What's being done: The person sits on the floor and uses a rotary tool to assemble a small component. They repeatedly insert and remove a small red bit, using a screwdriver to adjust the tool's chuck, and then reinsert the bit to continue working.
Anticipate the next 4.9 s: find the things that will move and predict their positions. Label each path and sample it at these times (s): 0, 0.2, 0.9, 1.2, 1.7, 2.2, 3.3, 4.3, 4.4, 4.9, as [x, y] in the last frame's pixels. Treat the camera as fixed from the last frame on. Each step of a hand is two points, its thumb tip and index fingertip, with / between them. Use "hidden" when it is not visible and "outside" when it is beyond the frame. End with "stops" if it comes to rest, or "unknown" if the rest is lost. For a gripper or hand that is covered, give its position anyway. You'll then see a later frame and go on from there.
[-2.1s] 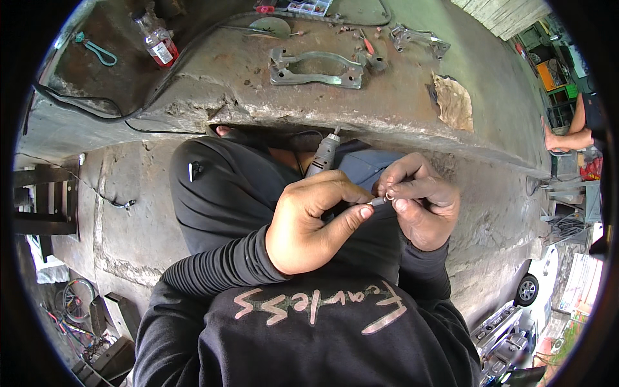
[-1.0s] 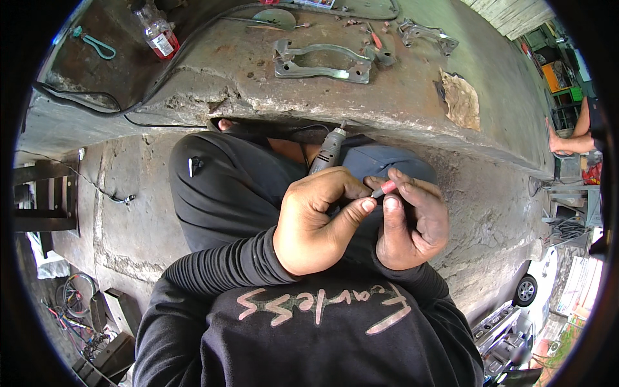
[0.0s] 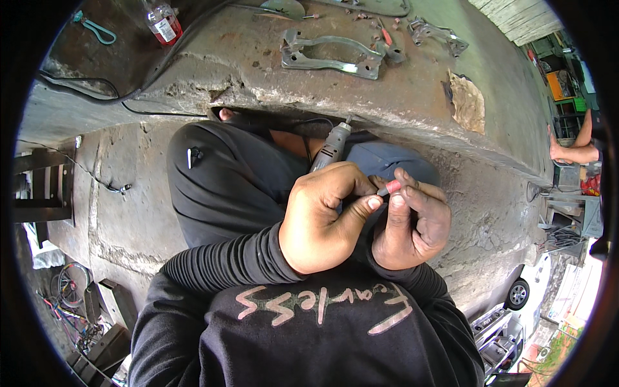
small red sanding drum sleeve: [394, 187] [388, 184] [393, 188] [399, 192] [403, 197] [406, 188] hidden [391, 80] stops
small metal sanding mandrel: [382, 193] [378, 190] [377, 191] [381, 197] [384, 201] [384, 194] [333, 151] [339, 163] [343, 176] [364, 225]
red-handled screwdriver: [385, 34] [385, 34] [385, 34] [385, 34] [385, 34] [385, 34] [385, 34] [415, 157] [425, 185] [439, 234]
left hand: [375, 200]/[366, 202] [372, 198]/[363, 199] [369, 200]/[361, 196] [369, 207]/[364, 200] [371, 209]/[367, 204] [372, 203]/[371, 195] [329, 157]/[328, 157] [336, 169]/[336, 160] [341, 183]/[342, 173] [359, 229]/[363, 218]
right hand: [392, 196]/[403, 189] [390, 194]/[399, 187] [395, 196]/[397, 177] [393, 198]/[393, 180] [394, 202]/[396, 186] [403, 194]/[405, 178] [393, 84]/[396, 77] [443, 165]/[451, 143] [449, 192]/[463, 170] [458, 244]/[479, 232]

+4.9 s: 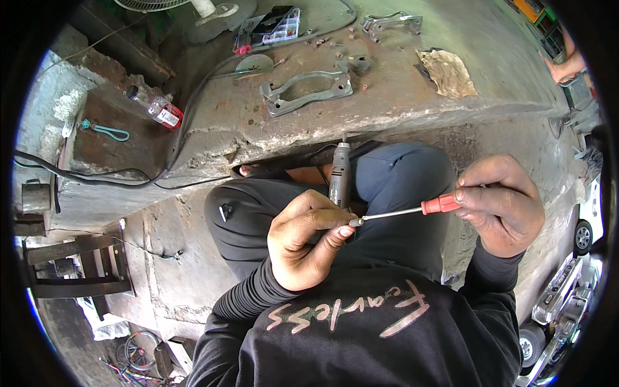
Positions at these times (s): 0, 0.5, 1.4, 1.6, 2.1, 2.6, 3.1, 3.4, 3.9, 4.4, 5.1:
small red sanding drum sleeve: [365, 88] [365, 88] [365, 88] [365, 88] [365, 88] [365, 88] [365, 88] [365, 88] [365, 88] [366, 86] [356, 162]
small metal sanding mandrel: [356, 223] [364, 231] [363, 233] [366, 236] [365, 233] [366, 230] [365, 229] [365, 225] [339, 185] [324, 164] [357, 182]
red-handled screwdriver: [423, 208] [435, 221] [433, 225] [433, 212] [437, 227] [434, 224] [431, 223] [427, 212] [406, 78] [386, 74] [386, 74]
left hand: [354, 227]/[353, 217] [362, 234]/[360, 226] [350, 238]/[356, 225] [353, 238]/[356, 226] [355, 235]/[357, 224] [351, 235]/[357, 221] [351, 235]/[357, 222] [349, 231]/[356, 219] [335, 191]/[331, 185] [323, 170]/[319, 169] [352, 192]/[348, 195]
right hand: [447, 211]/[456, 192] [459, 223]/[470, 205] [457, 231]/[468, 208] [457, 222]/[466, 204] [461, 235]/[471, 214] [458, 230]/[469, 212] [448, 246]/[461, 244] [432, 227]/[436, 227] [410, 87]/[409, 77] [374, 93]/[374, 86] [372, 174]/[366, 158]

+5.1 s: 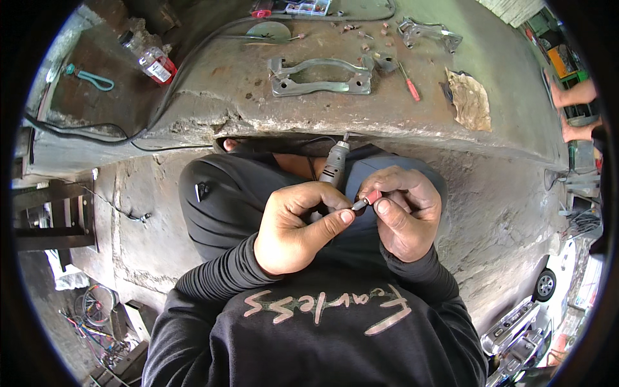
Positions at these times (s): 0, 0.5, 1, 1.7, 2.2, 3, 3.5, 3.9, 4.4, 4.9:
small red sanding drum sleeve: [373, 196] [372, 237] [371, 241] [357, 225] [350, 221] [358, 202] [391, 169] [392, 142] [383, 148] [376, 151]
small metal sanding mandrel: [359, 205] [368, 223] [364, 227] [360, 218] [358, 215] [360, 202] [383, 178] [383, 150] [378, 158] [373, 159]
gray rotary tool: [333, 169] [333, 169] [333, 169] [333, 169] [333, 169] [333, 169] [332, 178] [354, 186] stops
left hand: [351, 215]/[345, 217] [360, 235]/[355, 237] [354, 238]/[350, 240] [353, 227]/[346, 230] [352, 221]/[345, 225] [361, 210]/[355, 209] [352, 162]/[328, 143] [361, 193]/[360, 165] stops
right hand: [379, 203]/[377, 183] [381, 222]/[383, 212] [378, 224]/[380, 219] [371, 218]/[373, 213] [366, 215]/[369, 208] [366, 202]/[370, 187] [395, 170]/[394, 161] [392, 146]/[393, 135] [387, 151]/[388, 142] [382, 154]/[384, 144]

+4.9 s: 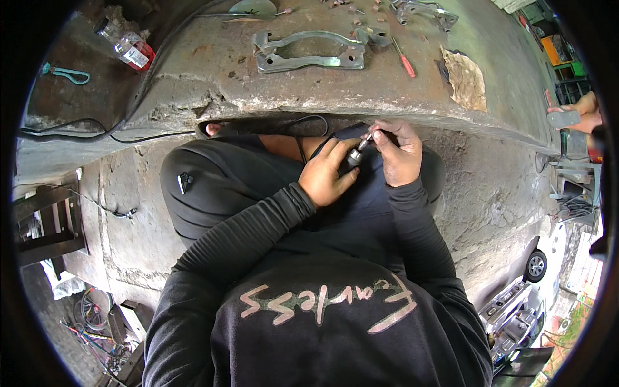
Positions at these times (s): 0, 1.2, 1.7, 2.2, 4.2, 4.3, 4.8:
left hand: [355, 172]/[355, 141] [356, 168]/[343, 127] stops
right hand: [377, 132]/[379, 122] [363, 141]/[370, 109] [374, 129]/[373, 115] [369, 133]/[370, 116] [358, 143]/[371, 112] stops

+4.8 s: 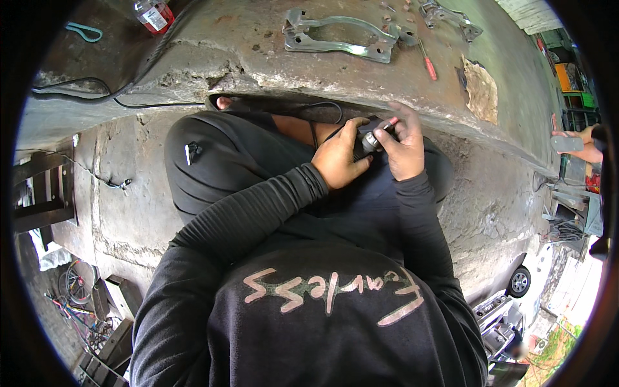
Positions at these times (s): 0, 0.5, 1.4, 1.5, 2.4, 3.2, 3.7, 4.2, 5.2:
small red sanding drum sleeve: [394, 121] [393, 120] [392, 119] [393, 119] [393, 120] [390, 117] [386, 114] [384, 111] [367, 80]
small metal sanding mandrel: [387, 127] [387, 125] [385, 124] [385, 125] [387, 127] [382, 124] [380, 122] [378, 118] [363, 90]
gray rotary tool: [364, 147] [364, 145] [363, 145] [364, 145] [369, 143] [362, 145] [359, 142] [359, 140] [348, 127]
right hand: [374, 132]/[389, 104] [379, 130]/[393, 106] [379, 128]/[397, 104] [376, 130]/[391, 108] [375, 132]/[398, 110] [377, 130]/[392, 99] [382, 125]/[392, 100] [376, 122]/[383, 105] [365, 140]/[359, 109]

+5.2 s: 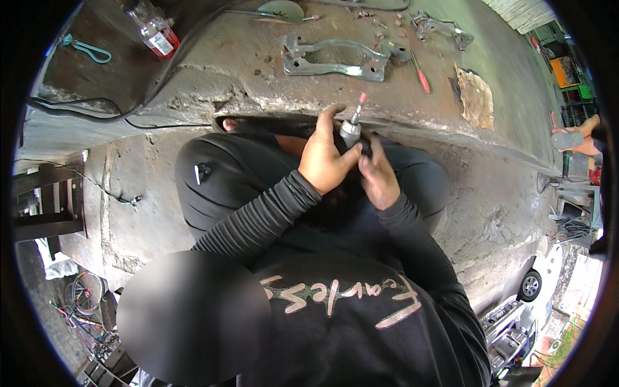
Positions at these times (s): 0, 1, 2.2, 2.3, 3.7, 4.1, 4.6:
small red sanding drum sleeve: [363, 99] [306, 104] [322, 116] stops
small metal sanding mandrel: [359, 108] [308, 113] [323, 123] stops
gray rotary tool: [346, 145] [319, 182] [325, 188] stops
left hand: [355, 148]/[340, 107] [326, 135]/[320, 132] [336, 139]/[333, 141] [336, 138]/[333, 141] [337, 139]/[334, 138] [336, 132]/[333, 132] [336, 133]/[333, 133]
right hand: [362, 157]/[356, 127] [311, 195]/[310, 183] [322, 197]/[318, 188] [322, 197]/[318, 188] [321, 195]/[318, 187] [321, 190]/[318, 183] [320, 189]/[317, 182]

